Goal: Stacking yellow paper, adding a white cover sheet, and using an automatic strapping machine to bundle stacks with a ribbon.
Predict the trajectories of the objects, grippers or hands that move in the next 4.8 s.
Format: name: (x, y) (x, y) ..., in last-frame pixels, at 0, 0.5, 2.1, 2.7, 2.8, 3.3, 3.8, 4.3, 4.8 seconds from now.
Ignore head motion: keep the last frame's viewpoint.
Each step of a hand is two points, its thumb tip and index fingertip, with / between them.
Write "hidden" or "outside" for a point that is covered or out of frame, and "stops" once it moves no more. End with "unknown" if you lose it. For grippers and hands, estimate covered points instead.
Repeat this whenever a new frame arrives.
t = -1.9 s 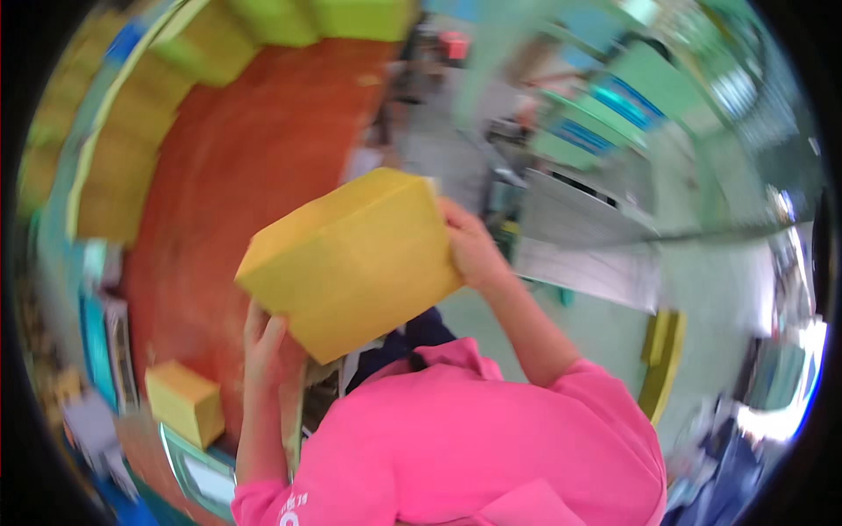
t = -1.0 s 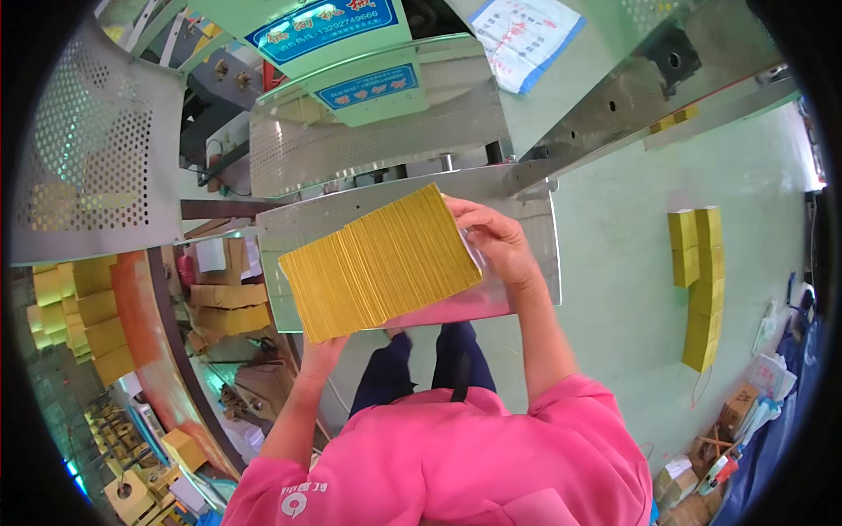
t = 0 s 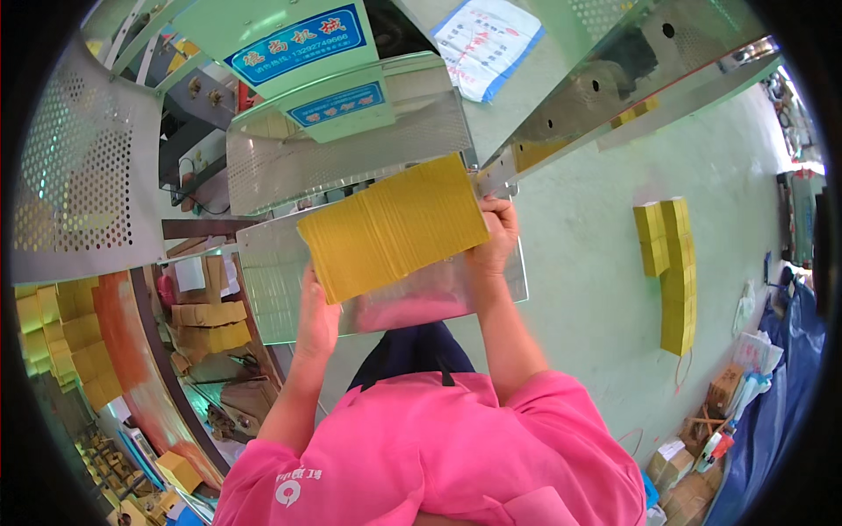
yellow paper stack: (392, 227) (414, 212) (394, 245) (386, 262) (383, 261) (380, 262) (378, 263) (387, 262) (384, 179)
left hand: (312, 289)/(329, 252) (355, 266)/(344, 230) (315, 254)/(328, 244) (303, 270)/(324, 269) (303, 271)/(322, 270) (297, 270)/(313, 265) (288, 275)/(307, 270) (307, 268)/(329, 245) (310, 186)/(325, 163)
right hand: (481, 212)/(484, 210) (523, 231)/(524, 225) (468, 239)/(476, 216) (468, 240)/(455, 235) (465, 240)/(453, 233) (456, 256)/(449, 242) (459, 244)/(449, 226) (463, 236)/(449, 212) (458, 158)/(445, 145)

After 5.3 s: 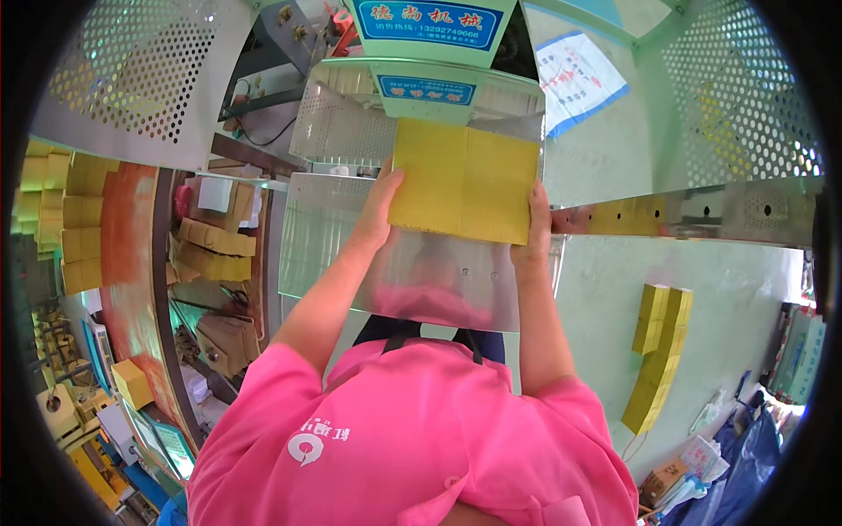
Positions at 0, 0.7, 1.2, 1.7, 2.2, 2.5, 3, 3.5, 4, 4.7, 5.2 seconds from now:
yellow paper stack: (464, 181) (473, 183) (469, 176) (457, 200) (426, 271) (428, 268) (421, 260) (577, 416) (650, 426) (654, 389) (645, 366)
left hand: (399, 171)/(408, 151) (409, 172)/(420, 160) (416, 172)/(424, 159) (394, 215)/(392, 188) (356, 257)/(351, 239) (361, 256)/(358, 241) (360, 220)/(371, 221) (570, 361)/(566, 358) (657, 381)/(650, 386) (654, 363)/(645, 366) (638, 350)/(628, 341)
right hand: (536, 189)/(522, 168) (536, 196)/(526, 174) (499, 181)/(517, 170) (494, 209)/(496, 193) (499, 267)/(498, 260) (499, 264)/(497, 267) (480, 267)/(477, 258) (582, 417)/(582, 406) (631, 431)/(629, 423) (634, 400)/(629, 395) (628, 380)/(623, 377)

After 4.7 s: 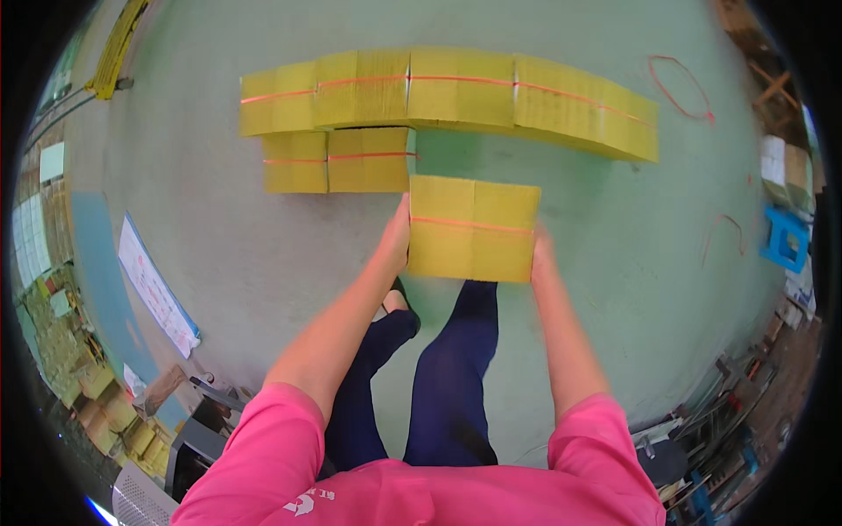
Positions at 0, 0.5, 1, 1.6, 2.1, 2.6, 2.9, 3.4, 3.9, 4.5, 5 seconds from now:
yellow paper stack: (472, 229) (446, 161) (449, 163) (449, 163) hidden hidden hidden hidden hidden hidden hidden
left hand: (407, 191)/(428, 198) (398, 198)/(388, 209) (396, 206)/(383, 211) (341, 450)/(346, 441) (480, 493)/(485, 484) outside/(493, 524) outside outside outside stops
right hand: (527, 217)/(516, 219) (495, 173)/(492, 172) (492, 180)/(498, 188) (458, 434)/(446, 412) (348, 419)/(343, 404) (380, 505)/(384, 501) (364, 517)/(367, 512) outside outside outside outside

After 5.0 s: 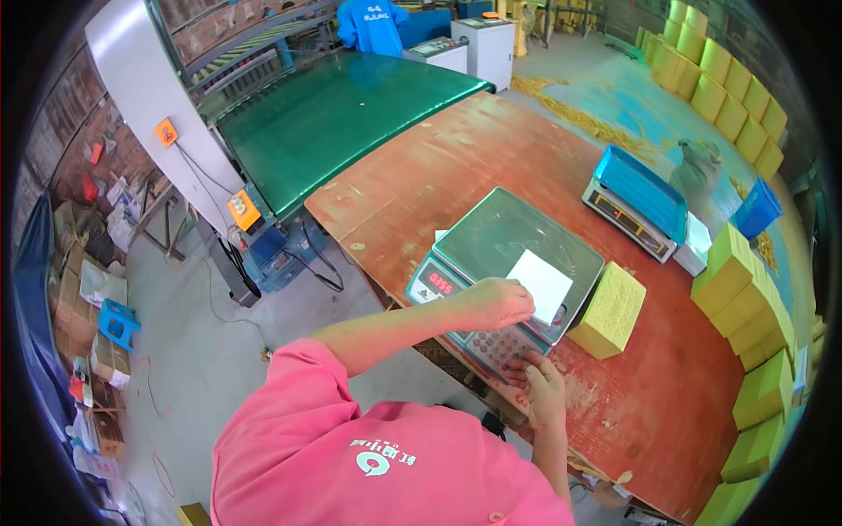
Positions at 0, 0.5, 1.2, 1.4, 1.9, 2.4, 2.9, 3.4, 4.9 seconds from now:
white cover sheet: (539, 285) (549, 276) (542, 278) (539, 275) (537, 276) (542, 280) (539, 279) (542, 283) (601, 402)
white cover sheet: hidden hidden hidden hidden (552, 283) (553, 284) (550, 282) (554, 286) (663, 475)
left hand: (521, 324)/(530, 312) (523, 310)/(535, 297) (558, 279)/(546, 290) (554, 276)/(542, 288) (537, 279)/(536, 282) (546, 285)/(546, 260) (552, 284)/(544, 260) (546, 287)/(542, 265) (604, 378)/(616, 368)
right hand: (531, 366)/(525, 353) (564, 304)/(554, 297) (566, 299)/(554, 294) (565, 295)/(554, 295) (561, 293)/(561, 286) (558, 298)/(558, 286) (555, 296)/(554, 285) (561, 297)/(561, 286) (669, 489)/(668, 489)

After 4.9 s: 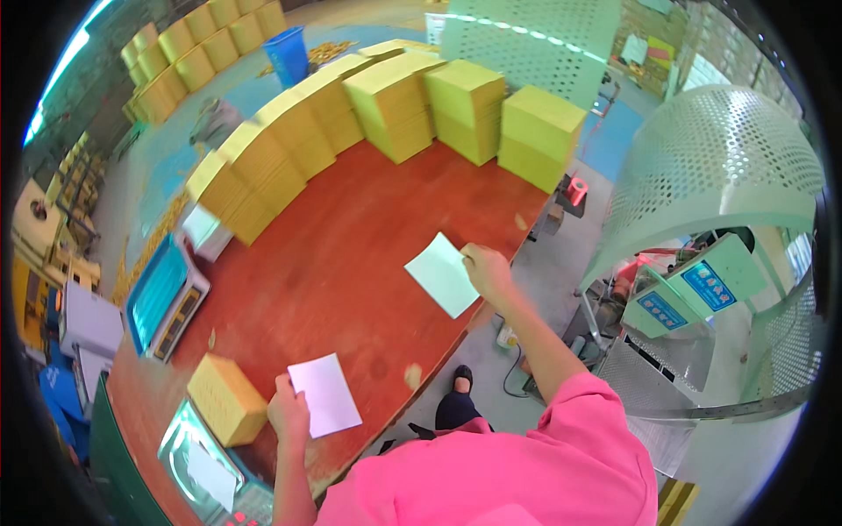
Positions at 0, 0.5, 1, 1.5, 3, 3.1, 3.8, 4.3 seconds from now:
yellow paper stack: (541, 134) (541, 134) (541, 134) (541, 134) (458, 283) (454, 291) (387, 311) (375, 318)
white cover sheet: (325, 394) (519, 101) (529, 107) (530, 107) (461, 266) (456, 277) hidden hidden
white cover sheet: (443, 275) (433, 266) (434, 268) (429, 269) (505, 361) (505, 360) (502, 325) (449, 309)
left hand: (299, 394)/(289, 379) (493, 96)/(491, 97) (510, 107)/(505, 109) (515, 110)/(503, 112) (485, 240)/(497, 222) (478, 252)/(493, 231) (319, 308)/(326, 285) (301, 320)/(317, 311)
right hand: (466, 260)/(468, 258) (453, 255)/(454, 255) (450, 258)/(452, 256) (448, 258)/(450, 256) (505, 335)/(499, 341) (503, 335)/(498, 340) (489, 307)/(485, 316) (452, 323)/(450, 294)

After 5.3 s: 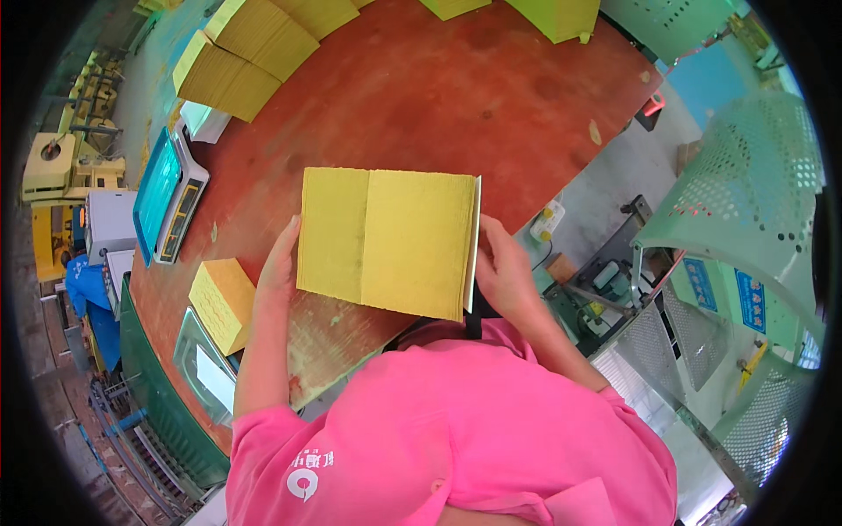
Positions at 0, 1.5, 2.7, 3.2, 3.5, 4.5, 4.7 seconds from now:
yellow paper stack: (387, 242) (656, 417) (655, 413) (653, 409) (669, 410) (698, 388) (697, 386)
white cover sheet: (474, 245) (663, 429) hidden hidden hidden hidden hidden
left hand: (294, 217)/(322, 210) (648, 376)/(644, 371) (650, 381)/(649, 369) (645, 374)/(644, 370) (666, 381)/(667, 372) (691, 371)/(692, 348) (689, 369)/(690, 347)
right hand: (476, 249)/(475, 223) (665, 433)/(673, 415) (664, 426)/(668, 410) (663, 420)/(666, 404) (674, 421)/(676, 404) (700, 402)/(703, 382) (699, 401)/(702, 383)

